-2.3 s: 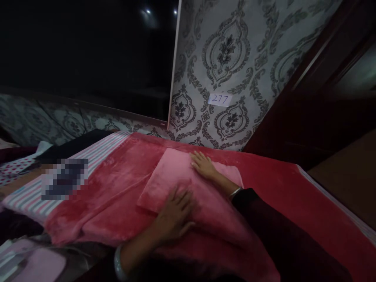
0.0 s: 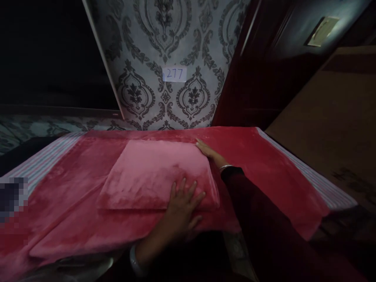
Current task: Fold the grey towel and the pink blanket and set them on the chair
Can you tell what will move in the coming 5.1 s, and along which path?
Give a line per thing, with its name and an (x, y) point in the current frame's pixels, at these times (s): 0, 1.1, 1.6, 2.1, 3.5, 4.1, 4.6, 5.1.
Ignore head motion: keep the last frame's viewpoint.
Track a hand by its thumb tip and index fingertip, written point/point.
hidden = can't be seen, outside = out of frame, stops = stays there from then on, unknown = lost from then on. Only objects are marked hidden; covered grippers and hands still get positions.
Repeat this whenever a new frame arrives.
folded pink blanket: (163, 172) (163, 172) (166, 174) (169, 176) (163, 182) stops
left hand: (197, 215)/(204, 193) (159, 194)/(161, 181) (123, 183)/(124, 175) unknown
right hand: (197, 145)/(195, 139) (205, 174)/(212, 161) (206, 179)/(208, 165) (212, 181)/(212, 170) (183, 159)/(183, 151) (166, 168)/(162, 157) (162, 168)/(160, 159) (139, 195)/(135, 182)

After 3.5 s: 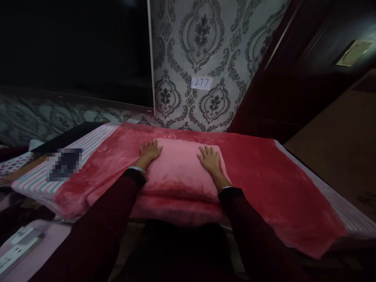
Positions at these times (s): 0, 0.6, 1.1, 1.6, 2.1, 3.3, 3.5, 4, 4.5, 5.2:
left hand: (162, 146)/(156, 140) (190, 199)/(195, 181) (180, 203)/(183, 186) (160, 183)/(157, 170) (158, 181)/(155, 168) (179, 163)/(182, 154) (174, 150)/(172, 143) (161, 143)/(157, 140) (173, 168)/(174, 157) (175, 184)/(177, 169)
right hand: (199, 154)/(200, 148) (183, 159)/(181, 150) (181, 158)/(180, 151) (161, 175)/(159, 165) (217, 182)/(215, 172) (200, 162)/(201, 152) (202, 149)/(203, 144) (204, 151)/(204, 146) (188, 151)/(187, 145) (169, 145)/(168, 141)

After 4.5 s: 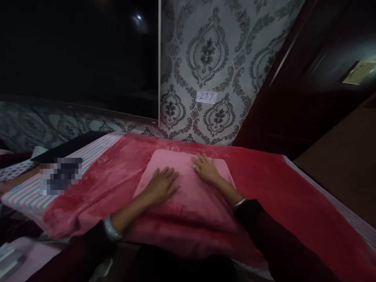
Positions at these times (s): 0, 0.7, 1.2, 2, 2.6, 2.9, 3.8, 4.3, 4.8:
left hand: (176, 184)/(178, 172) (178, 202)/(181, 185) (167, 202)/(167, 185) (165, 200)/(166, 184) (203, 229)/(211, 204) (205, 227)/(211, 203) (239, 245)/(241, 214) (205, 213)/(208, 197) (164, 204)/(166, 185)
right hand: (193, 166)/(192, 159) (173, 158)/(172, 153) (153, 174)/(151, 163) (161, 161)/(160, 152) (194, 167)/(190, 158) (196, 161)/(194, 154) (209, 167)/(207, 160) (221, 178)/(219, 168) (233, 214)/(234, 194)

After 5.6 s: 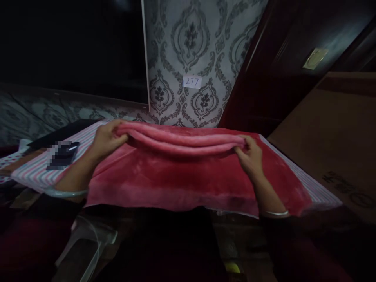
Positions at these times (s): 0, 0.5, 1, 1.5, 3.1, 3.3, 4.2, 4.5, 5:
folded pink blanket: (181, 143) (173, 162) (175, 169) (175, 169) (176, 148) (181, 115) (177, 153) stops
left hand: (129, 134)/(129, 129) (148, 124)/(145, 126) (172, 142)/(171, 136) (178, 154)/(178, 146) unknown

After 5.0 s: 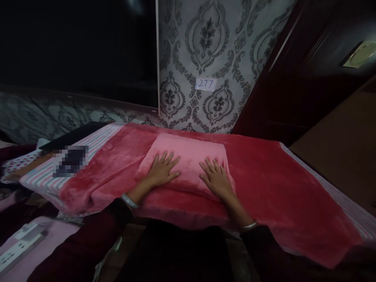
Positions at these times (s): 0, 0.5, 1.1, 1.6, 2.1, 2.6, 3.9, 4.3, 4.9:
left hand: (178, 173)/(178, 158) (168, 166)/(165, 153) (167, 167)/(164, 155) (176, 143)/(175, 137) (176, 145)/(173, 139) (183, 162)/(183, 152) (143, 172)/(153, 161) (145, 174)/(151, 165) (151, 163)/(147, 162)
right hand: (200, 174)/(200, 163) (175, 163)/(173, 153) (192, 156)/(192, 149) (204, 144)/(205, 140) (205, 148)/(206, 144) (205, 165)/(207, 155) (237, 194)/(226, 178) (240, 193)/(233, 185) (241, 193)/(237, 190)

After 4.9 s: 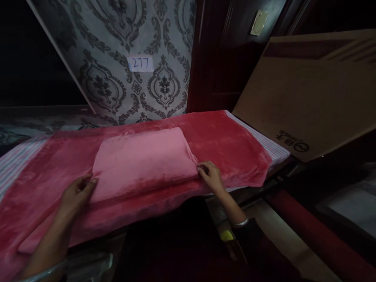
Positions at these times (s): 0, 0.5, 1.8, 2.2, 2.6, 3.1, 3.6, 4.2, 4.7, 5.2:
folded pink blanket: (146, 163) (143, 163) (142, 162) (141, 161) (146, 161) (142, 161) (142, 160) (142, 160) (139, 158) (139, 157)
right hand: (199, 168)/(196, 167) (193, 169)/(193, 169) (193, 168)/(197, 171) (194, 166)/(199, 172) (195, 168)/(198, 169) (204, 159)/(204, 157) (195, 166)/(195, 162) (196, 169)/(194, 161) (186, 175)/(183, 169) (189, 174)/(185, 168)

